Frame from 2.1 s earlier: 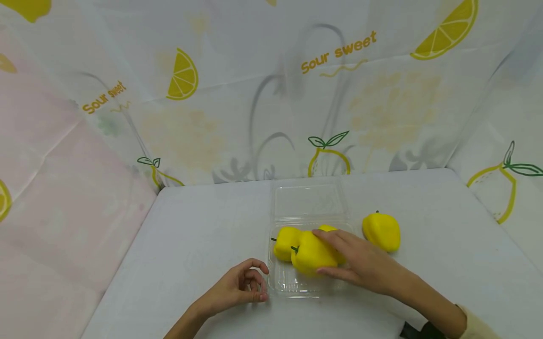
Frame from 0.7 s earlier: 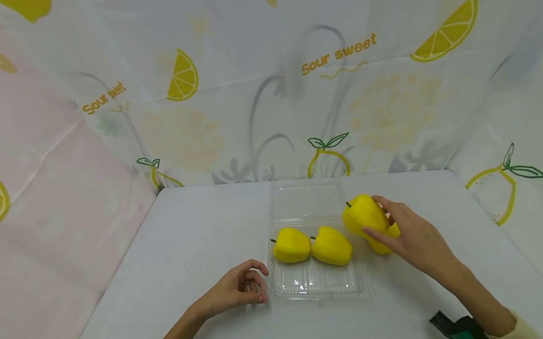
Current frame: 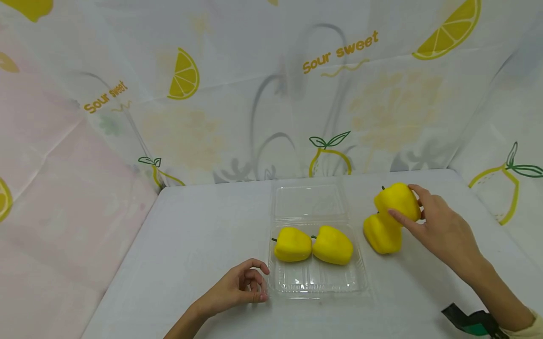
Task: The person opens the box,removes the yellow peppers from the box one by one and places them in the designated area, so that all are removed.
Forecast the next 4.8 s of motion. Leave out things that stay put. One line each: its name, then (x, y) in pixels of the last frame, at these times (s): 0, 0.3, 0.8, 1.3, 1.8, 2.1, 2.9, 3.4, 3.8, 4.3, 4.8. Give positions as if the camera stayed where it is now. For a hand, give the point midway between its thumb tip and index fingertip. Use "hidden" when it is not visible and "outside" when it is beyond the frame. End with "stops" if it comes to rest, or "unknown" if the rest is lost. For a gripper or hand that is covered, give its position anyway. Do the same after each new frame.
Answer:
yellow bell pepper: (398, 204) (407, 203) (416, 212) (416, 224) (416, 229) stops
right hand: (398, 203) (407, 201) (415, 210) (415, 218) (413, 222) (414, 219) (397, 215) (375, 219) (360, 224) (343, 233) (331, 241)

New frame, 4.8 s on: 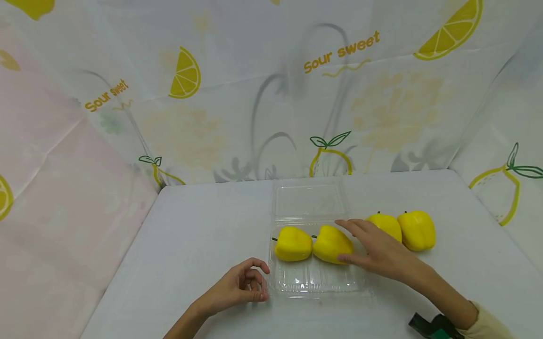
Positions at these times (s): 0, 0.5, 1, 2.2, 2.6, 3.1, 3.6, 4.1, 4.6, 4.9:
yellow bell pepper: (333, 245) (333, 245) (333, 244) (349, 238) (360, 237) (381, 240) (391, 248) (397, 259) (398, 270) (397, 272)
right hand: (332, 241) (326, 244) (324, 246) (344, 241) (358, 238) (375, 241) (388, 248) (395, 256) (396, 267) (394, 270)

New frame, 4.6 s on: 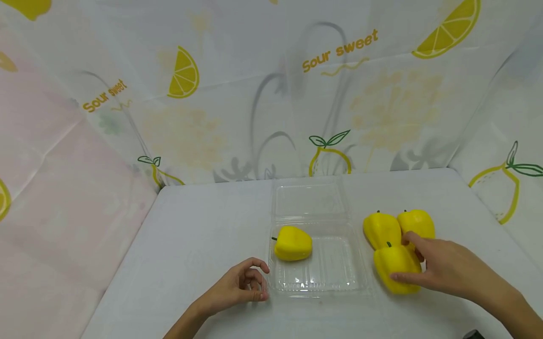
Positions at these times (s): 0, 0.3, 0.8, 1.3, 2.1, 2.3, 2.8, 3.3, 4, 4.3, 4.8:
right hand: (395, 266) (393, 269) (394, 268) (392, 261) (349, 244) (339, 242) (319, 243) (309, 245) (296, 248) (294, 246) (289, 246)

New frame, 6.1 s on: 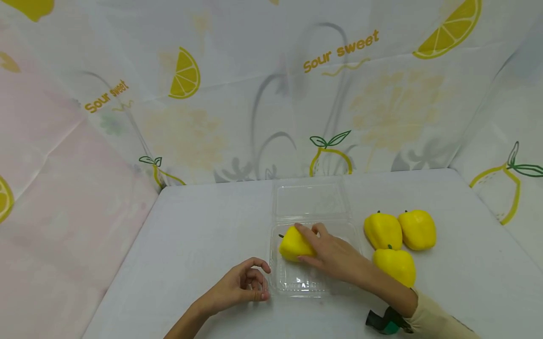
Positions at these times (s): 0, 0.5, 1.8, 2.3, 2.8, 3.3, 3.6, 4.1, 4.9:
yellow bell pepper: (299, 244) (313, 243) (353, 237) (369, 236) (385, 234) (405, 236) (418, 240) (435, 246) (439, 260)
right hand: (292, 244) (306, 242) (348, 238) (367, 236) (383, 233) (402, 235) (416, 238) (432, 243) (435, 255)

